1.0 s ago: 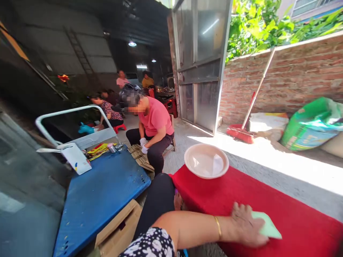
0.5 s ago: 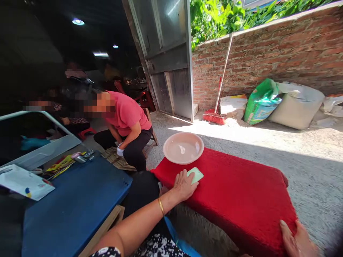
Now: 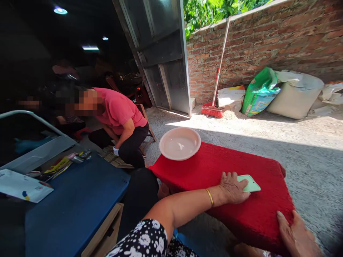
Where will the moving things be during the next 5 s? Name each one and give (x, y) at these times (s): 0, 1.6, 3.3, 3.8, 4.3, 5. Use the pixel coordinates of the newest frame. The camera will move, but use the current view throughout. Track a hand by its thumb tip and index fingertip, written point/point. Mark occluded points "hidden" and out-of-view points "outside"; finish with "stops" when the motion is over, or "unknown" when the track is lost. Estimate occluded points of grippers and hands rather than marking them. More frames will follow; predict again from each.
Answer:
light green scrub brush: (247, 184) (196, 167) hidden hidden (272, 183) (245, 169)
left hand: (251, 195)/(244, 182) (199, 174)/(196, 167) unknown

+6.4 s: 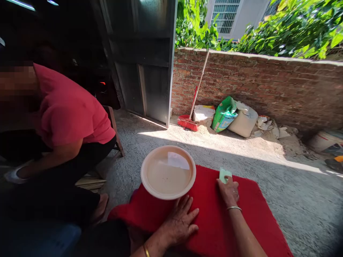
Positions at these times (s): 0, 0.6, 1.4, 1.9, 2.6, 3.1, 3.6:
light green scrub brush: (226, 177) (205, 178) (204, 186) (260, 202) (254, 187) (202, 174) hidden
left hand: (197, 229)/(199, 210) (200, 230)/(200, 210) (199, 227)/(200, 208) (193, 214)/(192, 205) (191, 216)/(191, 205) (192, 218)/(191, 206) (194, 219)/(192, 206)
right hand: (219, 179)/(225, 178) (201, 182)/(205, 178) (198, 193)/(201, 187) (257, 204)/(264, 207) (246, 188)/(250, 189) (203, 178)/(205, 174) unknown

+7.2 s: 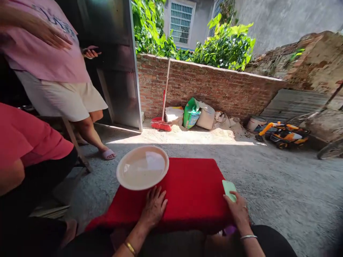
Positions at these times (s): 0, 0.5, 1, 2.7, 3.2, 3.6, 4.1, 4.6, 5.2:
light green scrub brush: hidden hidden (208, 204) (210, 199) (210, 199) (210, 199) (211, 199) (213, 197) (180, 226)

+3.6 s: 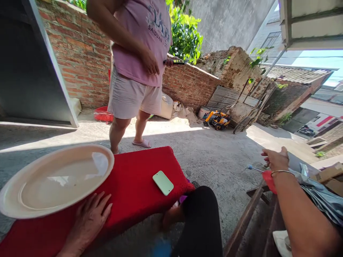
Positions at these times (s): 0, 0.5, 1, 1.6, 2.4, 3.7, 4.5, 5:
light green scrub brush: (163, 183) (164, 183) (167, 180) (135, 220) (152, 208) (140, 196) (171, 188) (187, 184)
right hand: (262, 146)/(284, 148) (163, 186)/(165, 179) (164, 186)/(165, 181) (137, 240)/(134, 219) (150, 221)/(148, 213) (141, 208)/(140, 200) unknown

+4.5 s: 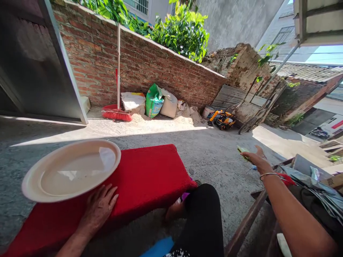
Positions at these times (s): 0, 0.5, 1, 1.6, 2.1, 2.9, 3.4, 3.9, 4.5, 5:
light green scrub brush: (173, 184) (188, 181) (179, 182) (143, 198) (97, 223) (126, 202) (127, 194) (100, 215) (121, 206) (171, 171)
left hand: (113, 196)/(115, 189) (109, 198)/(111, 187) (108, 203)/(109, 192) (96, 211)/(101, 200) (60, 217)/(76, 208) (43, 221)/(56, 216) (46, 220)/(58, 214) (45, 220)/(55, 215) (93, 202)/(99, 201) (119, 202)/(121, 187)

